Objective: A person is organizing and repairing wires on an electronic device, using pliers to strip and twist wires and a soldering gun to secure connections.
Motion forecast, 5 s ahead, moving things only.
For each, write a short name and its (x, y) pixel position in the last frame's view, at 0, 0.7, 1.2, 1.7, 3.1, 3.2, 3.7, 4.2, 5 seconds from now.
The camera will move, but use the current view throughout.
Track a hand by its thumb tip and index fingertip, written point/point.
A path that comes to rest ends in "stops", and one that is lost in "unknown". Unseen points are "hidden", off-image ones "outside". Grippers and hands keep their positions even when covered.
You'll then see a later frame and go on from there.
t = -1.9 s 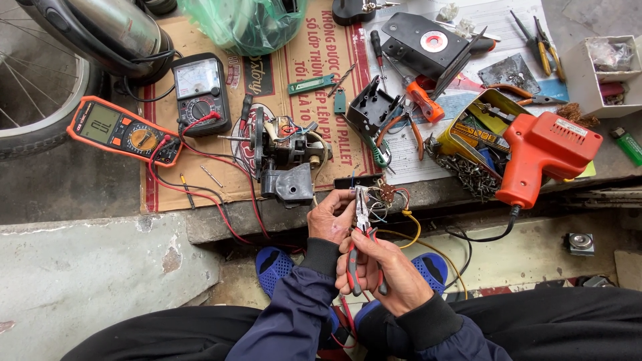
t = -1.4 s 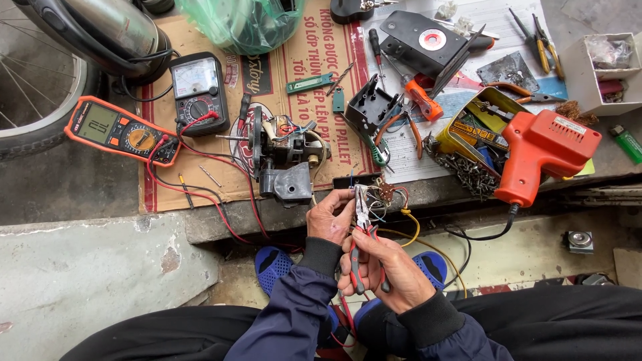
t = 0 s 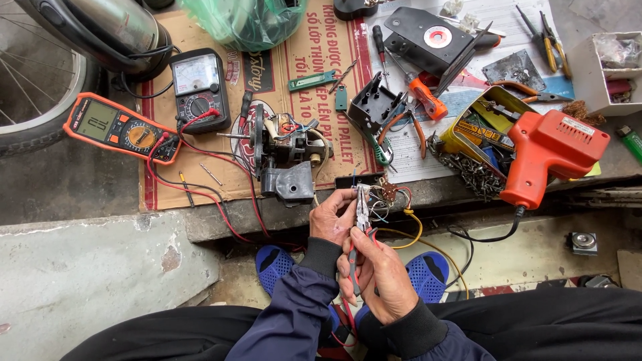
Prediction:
red and grey needle-nose pliers: (362, 236) (365, 237) (365, 237) (366, 234) (430, 234) (431, 234) (432, 204) (434, 193) (434, 193)
right hand: (359, 231)/(348, 249) (357, 232)/(350, 250) (360, 227)/(351, 253) (363, 225)/(354, 250) (413, 236)/(412, 254) (415, 237)/(414, 257) (418, 207)/(435, 206) (394, 205)/(387, 195) (392, 207)/(392, 188)

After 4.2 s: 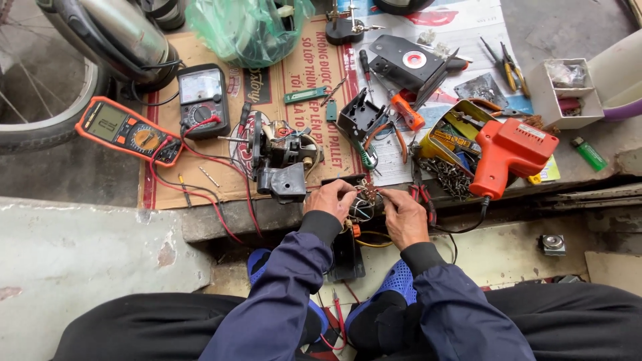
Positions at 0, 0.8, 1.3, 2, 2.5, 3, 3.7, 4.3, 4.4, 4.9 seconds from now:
left hand: (353, 193)/(353, 192) (355, 201)/(356, 200) stops
right hand: (386, 200)/(379, 190) (384, 200)/(384, 184) (383, 202)/(387, 184) (383, 194)/(383, 183) (376, 198)/(376, 192) (372, 200)/(374, 193) (376, 201)/(373, 202) (372, 207)/(374, 193) (368, 207)/(369, 197) (371, 199)/(371, 200)

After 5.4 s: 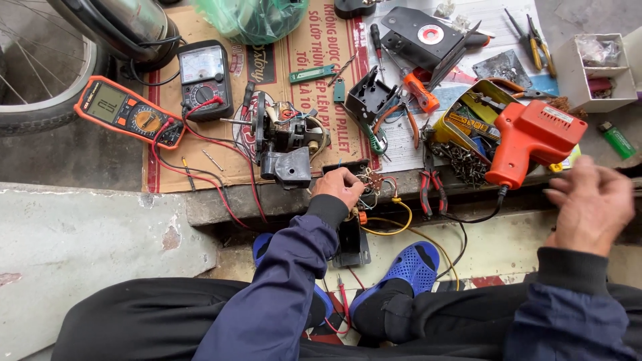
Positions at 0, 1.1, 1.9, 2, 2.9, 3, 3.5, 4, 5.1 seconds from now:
orange soldering gun: (535, 135) outside (436, 213) (431, 213) (428, 211) (426, 211) (423, 217) (428, 217) (436, 221)
right hand: (589, 159)/(593, 164) (581, 189)/(590, 179) (406, 238)/(404, 237) (401, 238)/(400, 236) (398, 236)/(399, 230) (396, 235)/(398, 233) (391, 239)/(393, 233) (395, 238)/(398, 232) (402, 243)/(405, 238)

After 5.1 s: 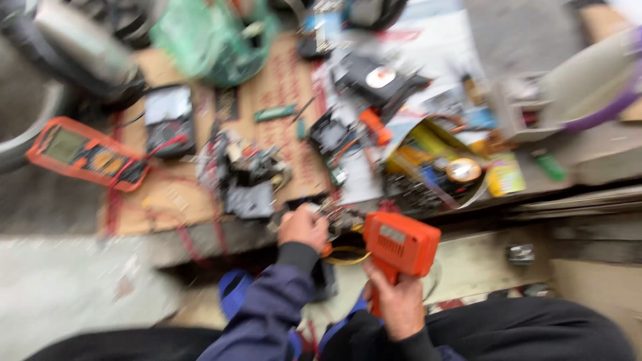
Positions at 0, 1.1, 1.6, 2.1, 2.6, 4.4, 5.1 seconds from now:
orange soldering gun: (399, 246) (629, 102) (593, 111) (588, 113) (580, 112) (531, 185) (416, 243)
left hand: (322, 221)/(316, 227) (328, 216)/(322, 220) (325, 219)/(319, 223) (324, 220)/(317, 223) (325, 219)/(317, 224) (335, 214)/(330, 217) (333, 217)/(329, 221)
right hand: (370, 269)/(373, 264) (578, 131)/(580, 137) (557, 134)/(555, 145) (552, 136)/(551, 145) (547, 137)/(546, 148) (496, 198)/(495, 198) (386, 267)/(385, 265)

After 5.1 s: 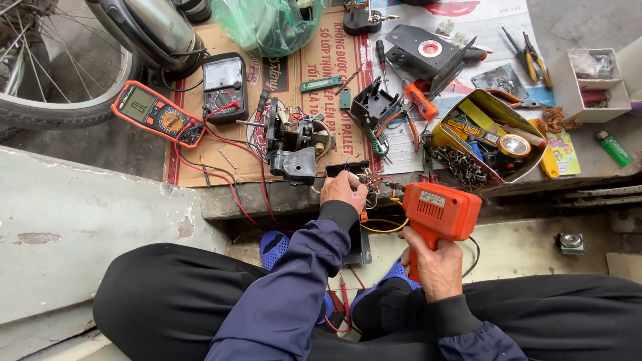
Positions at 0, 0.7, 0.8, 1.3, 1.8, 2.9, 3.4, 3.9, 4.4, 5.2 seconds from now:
orange soldering gun: (439, 214) (428, 212) (428, 211) (423, 210) (433, 211) (432, 212) (429, 211) (430, 213) (428, 213) (423, 211)

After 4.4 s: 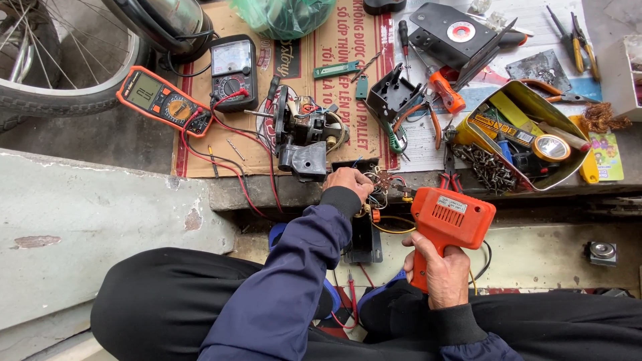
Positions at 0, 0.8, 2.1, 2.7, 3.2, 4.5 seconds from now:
orange soldering gun: (450, 221) (446, 218) (441, 216) stops

